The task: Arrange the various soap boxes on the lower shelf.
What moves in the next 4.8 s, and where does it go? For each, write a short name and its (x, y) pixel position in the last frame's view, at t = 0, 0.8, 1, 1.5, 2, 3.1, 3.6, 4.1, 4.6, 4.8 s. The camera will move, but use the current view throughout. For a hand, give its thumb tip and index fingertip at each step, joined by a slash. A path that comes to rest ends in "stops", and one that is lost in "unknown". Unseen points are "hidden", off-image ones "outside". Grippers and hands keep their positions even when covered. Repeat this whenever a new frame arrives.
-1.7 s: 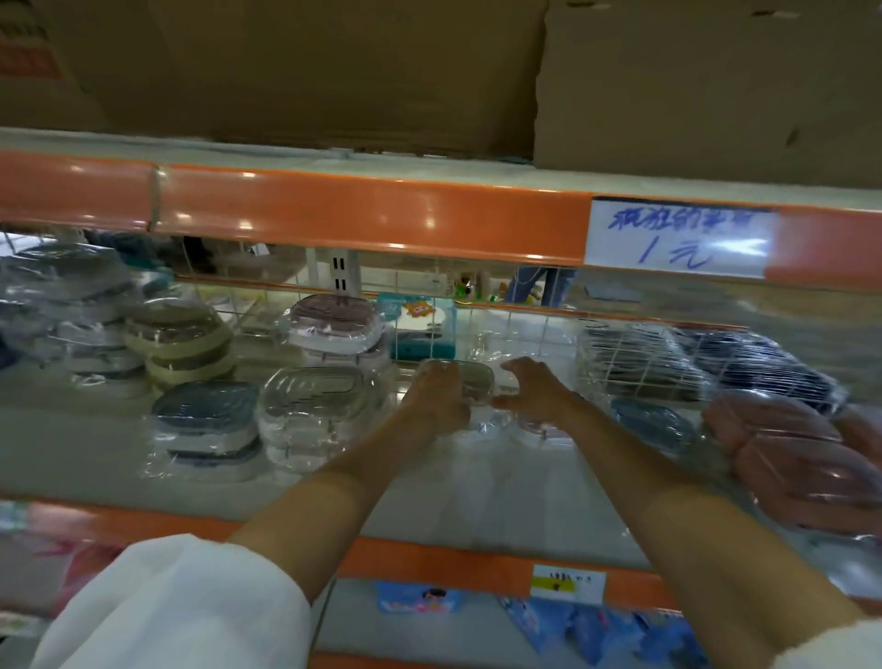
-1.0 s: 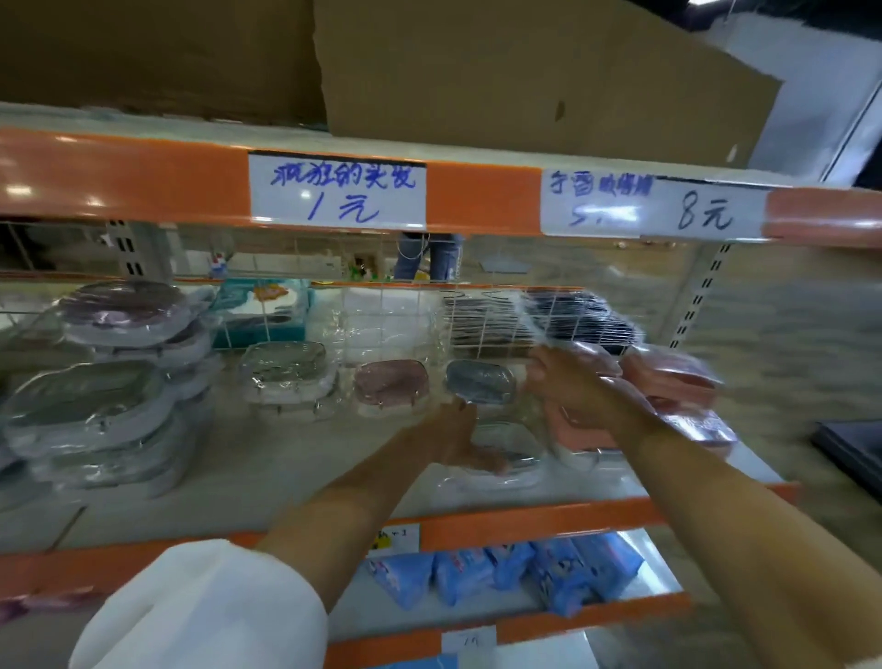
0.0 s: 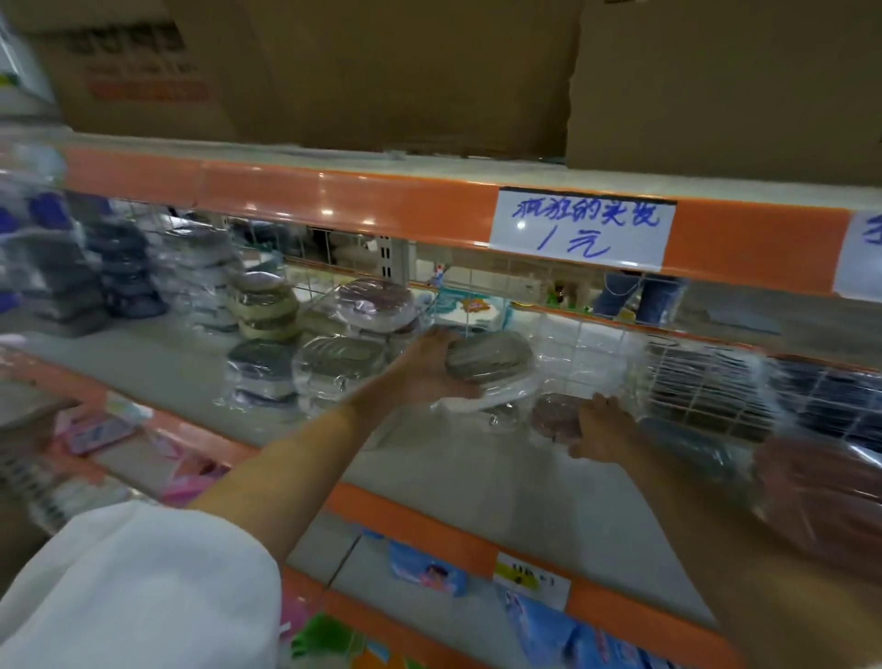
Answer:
white soap box with green lid: (488, 368) (484, 355) (487, 353) (479, 352) stops
white soap box with mauve lid: (561, 421) (572, 431) (599, 401) (445, 306) (378, 283) stops
pink rectangular soap box: (824, 503) (824, 503) (824, 503) (824, 503) (824, 503) (824, 503) (824, 503) (874, 563) (810, 532) (716, 496)
left hand: (480, 399)/(467, 351) (459, 362)/(463, 339) (468, 361)/(464, 325) (392, 331)/(391, 322) (310, 320)/(309, 310) (508, 383)/(507, 368) (647, 453)/(644, 427) (786, 555)/(750, 514) (782, 571)/(756, 471) (713, 547)/(687, 442)
right hand: (562, 450)/(578, 407) (569, 458)/(605, 408) (579, 435)/(634, 394) (425, 329)/(470, 330) (365, 294)/(421, 266) (562, 395)/(597, 362) (795, 496)/(811, 489) outside (820, 572)/(838, 485) (728, 536)/(747, 454)

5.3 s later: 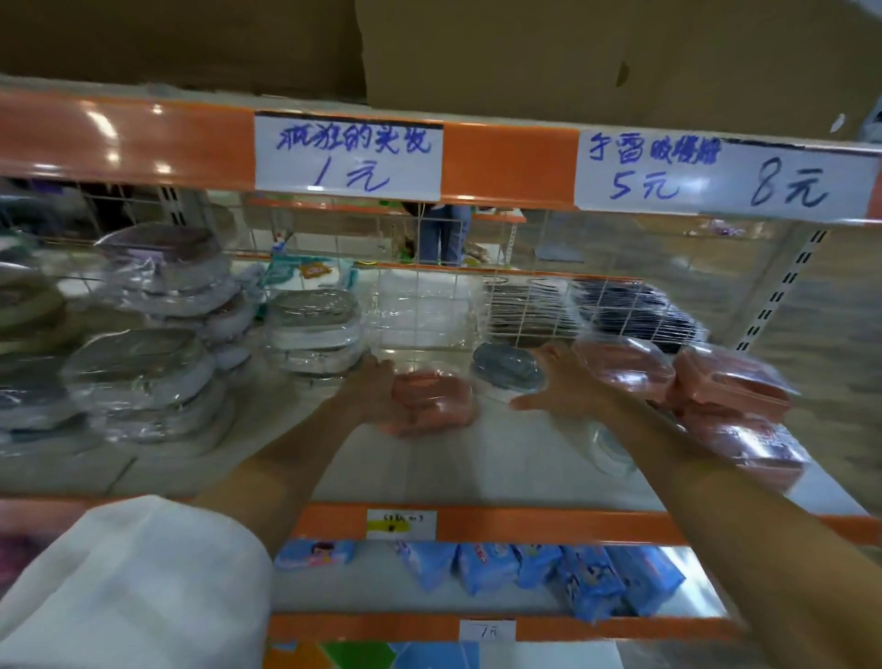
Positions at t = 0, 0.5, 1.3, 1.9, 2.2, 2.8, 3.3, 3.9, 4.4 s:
pink rectangular soap box: (427, 400) (444, 381) (424, 393) stops
pink rectangular soap box: (623, 368) (612, 365) (661, 317) (784, 341) (767, 344) (824, 354) (772, 343) (508, 343) (420, 337)
pink rectangular soap box: (733, 381) (733, 381) (733, 381) (748, 386) (746, 390) (750, 385) (704, 361) (463, 379) (388, 387)
left hand: (423, 422)/(391, 374) (463, 388)/(429, 351) (637, 381)/(608, 379) (753, 409)/(702, 333) (734, 410)/(696, 363) (776, 415)/(727, 356) (703, 382)/(660, 335) (467, 402)/(429, 370) (349, 405)/(350, 364)
right hand: (509, 404)/(526, 348) (596, 381)/(612, 351) (664, 339)/(687, 287) (796, 353)/(837, 333) (777, 356)/(819, 330) (827, 363)/outside (769, 346)/(815, 329) (510, 350)/(535, 331) (414, 344)/(452, 329)

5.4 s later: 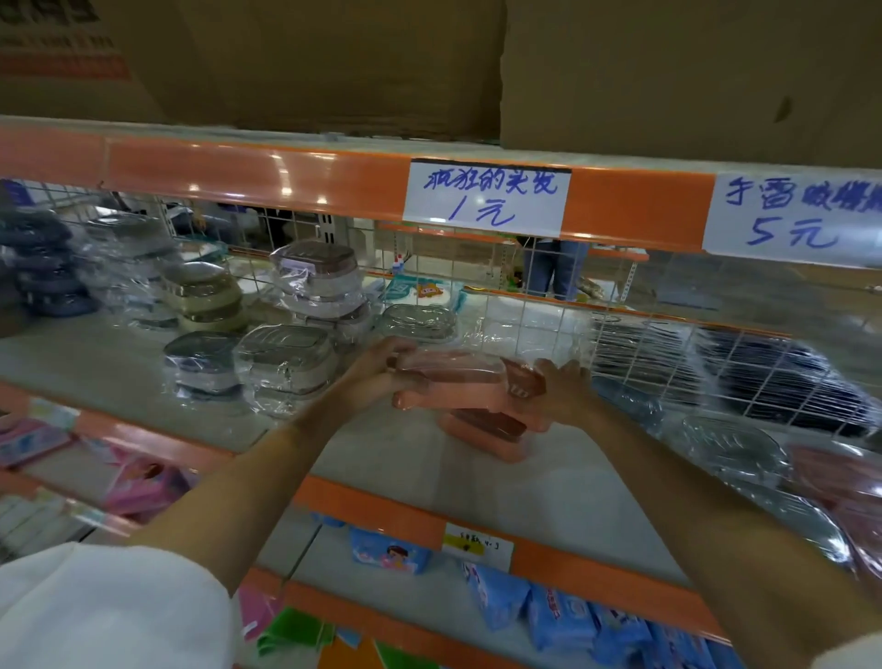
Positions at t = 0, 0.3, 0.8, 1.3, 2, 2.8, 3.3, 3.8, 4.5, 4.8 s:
pink rectangular soap box: (515, 393) (496, 394) (508, 392) (536, 383) (530, 391) stops
pink rectangular soap box: (449, 379) (427, 376) (438, 379) (472, 361) (535, 347) (534, 356) stops
white soap box with green lid: (786, 521) (786, 521) (786, 521) (786, 521) (786, 521) (786, 521) (786, 521) (783, 532) (612, 482) (602, 479)
white soap box with green lid: (726, 451) (726, 451) (726, 451) (726, 451) (726, 451) (726, 451) (726, 451) (726, 451) (712, 462) (695, 437)
left hand: (431, 391)/(421, 350) (418, 385)/(407, 344) (424, 391)/(410, 352) (454, 371)/(437, 327) (526, 373)/(501, 325) (505, 389)/(474, 377) (618, 455)/(602, 450) (775, 580)/(741, 481) (616, 528)/(592, 444) (604, 518)/(578, 431)
right hand: (494, 400)/(531, 372) (480, 405)/(510, 362) (492, 430)/(522, 360) (531, 412)/(538, 356) (557, 377)/(558, 351) (558, 387)/(580, 376) (748, 451)/(762, 435) (799, 481)/(815, 489) (717, 492)/(733, 439) (715, 472)/(695, 426)

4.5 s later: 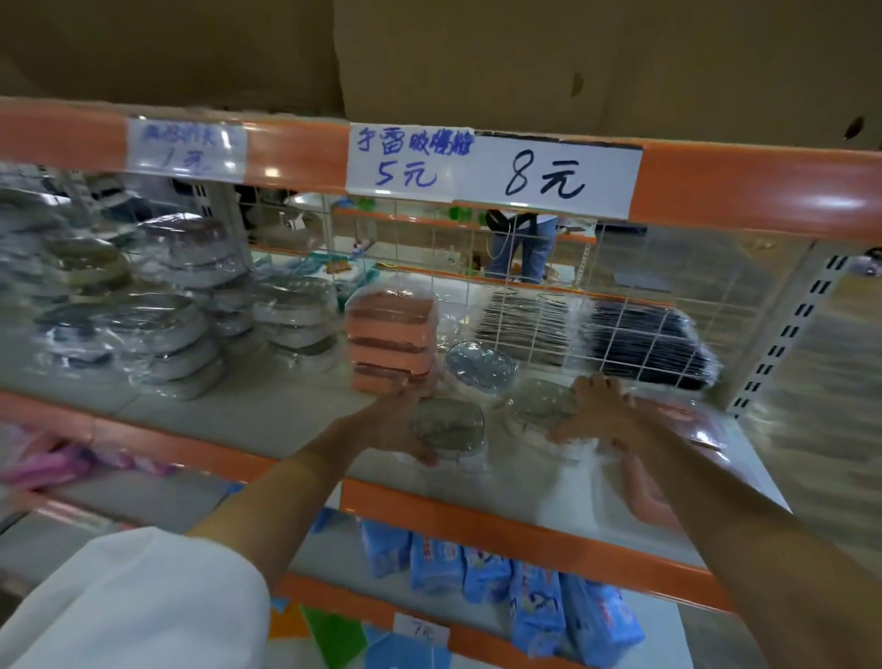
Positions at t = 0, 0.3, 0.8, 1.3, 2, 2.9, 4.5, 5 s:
pink rectangular soap box: (675, 423) (675, 423) (675, 423) (675, 423) (675, 423) (675, 423) (515, 412) (481, 407)
white soap box with green lid: (448, 429) (443, 428) (352, 426) (269, 397) stops
white soap box with green lid: (547, 411) (512, 384) (353, 396) (263, 366) (267, 359) stops
left hand: (440, 467)/(440, 398) (434, 460)/(428, 386) (338, 448)/(306, 393) (255, 399)/(228, 366) (289, 393)/(281, 388) (563, 442)/(550, 417) unknown
right hand: (544, 436)/(573, 391) (506, 409)/(529, 378) (365, 432)/(386, 371) (264, 394)/(294, 338) (274, 377)/(311, 366) (621, 433)/(639, 420) (529, 441)/(535, 375) (479, 373)/(492, 376)

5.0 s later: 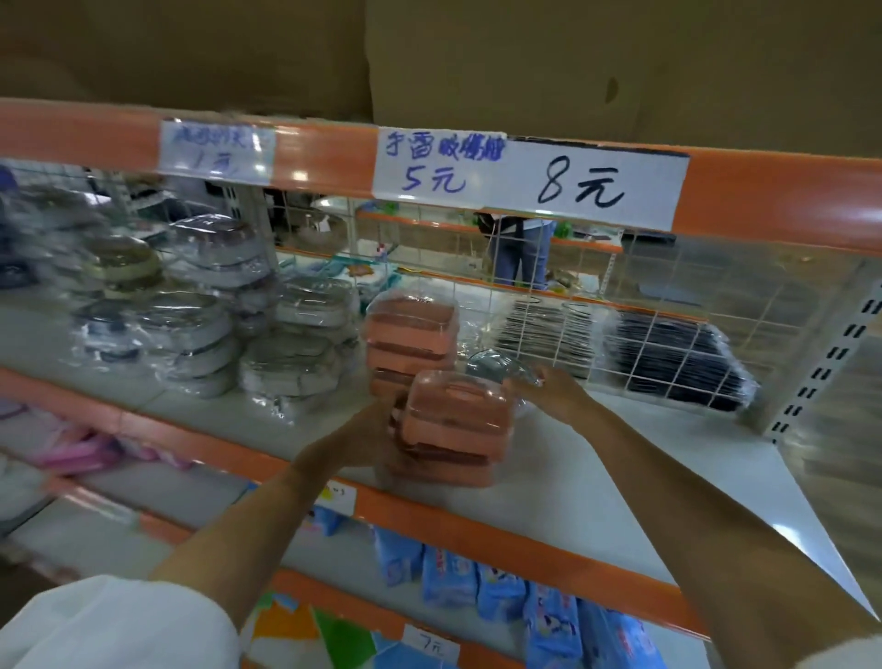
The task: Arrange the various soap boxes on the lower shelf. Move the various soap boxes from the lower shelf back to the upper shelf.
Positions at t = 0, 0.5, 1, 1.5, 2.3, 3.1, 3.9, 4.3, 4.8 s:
white soap box with blue lid: (498, 371) (517, 380) (610, 418) (581, 405) (460, 449) (62, 325) (113, 294) stops
pink rectangular soap box: hidden (455, 456) (521, 426) (498, 406) (499, 397) (499, 397) hidden hidden hidden
pink rectangular soap box: (502, 418) (470, 412) (526, 389) (499, 373) (508, 365) (508, 365) hidden hidden hidden
right hand: (502, 384)/(515, 387) (510, 403)/(527, 388) (598, 434)/(622, 406) (553, 406)/(592, 394) (442, 479)/(481, 431) (35, 346)/(95, 304) (89, 306)/(126, 272) (111, 310)/(126, 274) outside/(41, 268)

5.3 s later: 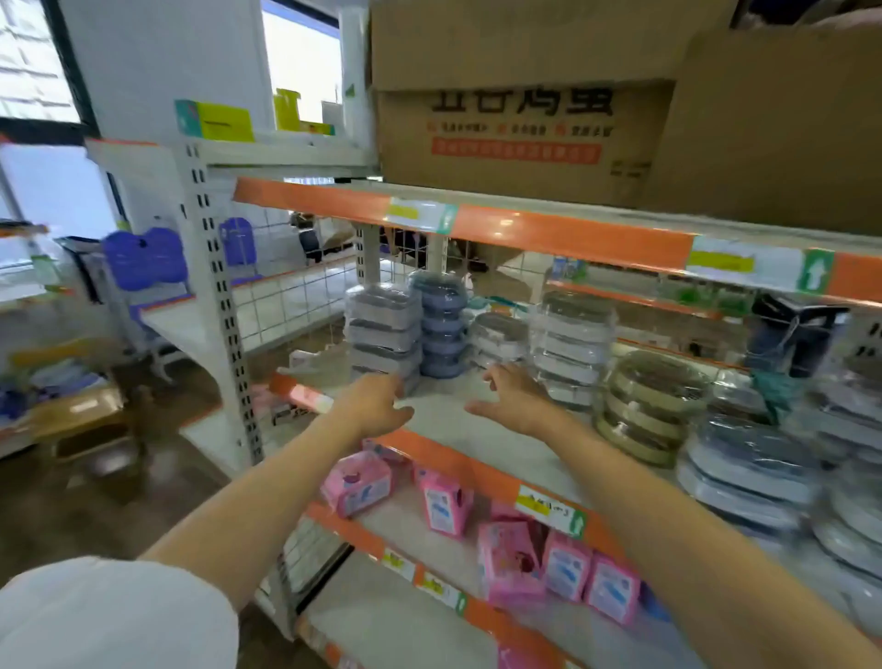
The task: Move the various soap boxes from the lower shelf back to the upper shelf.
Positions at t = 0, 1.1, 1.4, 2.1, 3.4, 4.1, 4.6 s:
gray rectangular soap box: (382, 305) (386, 304) (386, 305) (426, 334) (281, 151) (418, 145) (416, 171)
gray rectangular soap box: (382, 334) (382, 334) (382, 334) (381, 328) (212, 183) (327, 109) (348, 102)
left hand: (410, 405)/(398, 391) (344, 326)/(345, 318) (349, 329)/(350, 324) (364, 346)/(376, 301) (186, 197)/(206, 176) (323, 113)/(302, 115) (348, 103)/(324, 103)
right hand: (463, 404)/(484, 378) (388, 312)/(422, 288) (376, 314)/(416, 287) (409, 342)/(456, 335) (242, 147)/(328, 162) (386, 140)/(451, 159) (400, 163)/(440, 161)

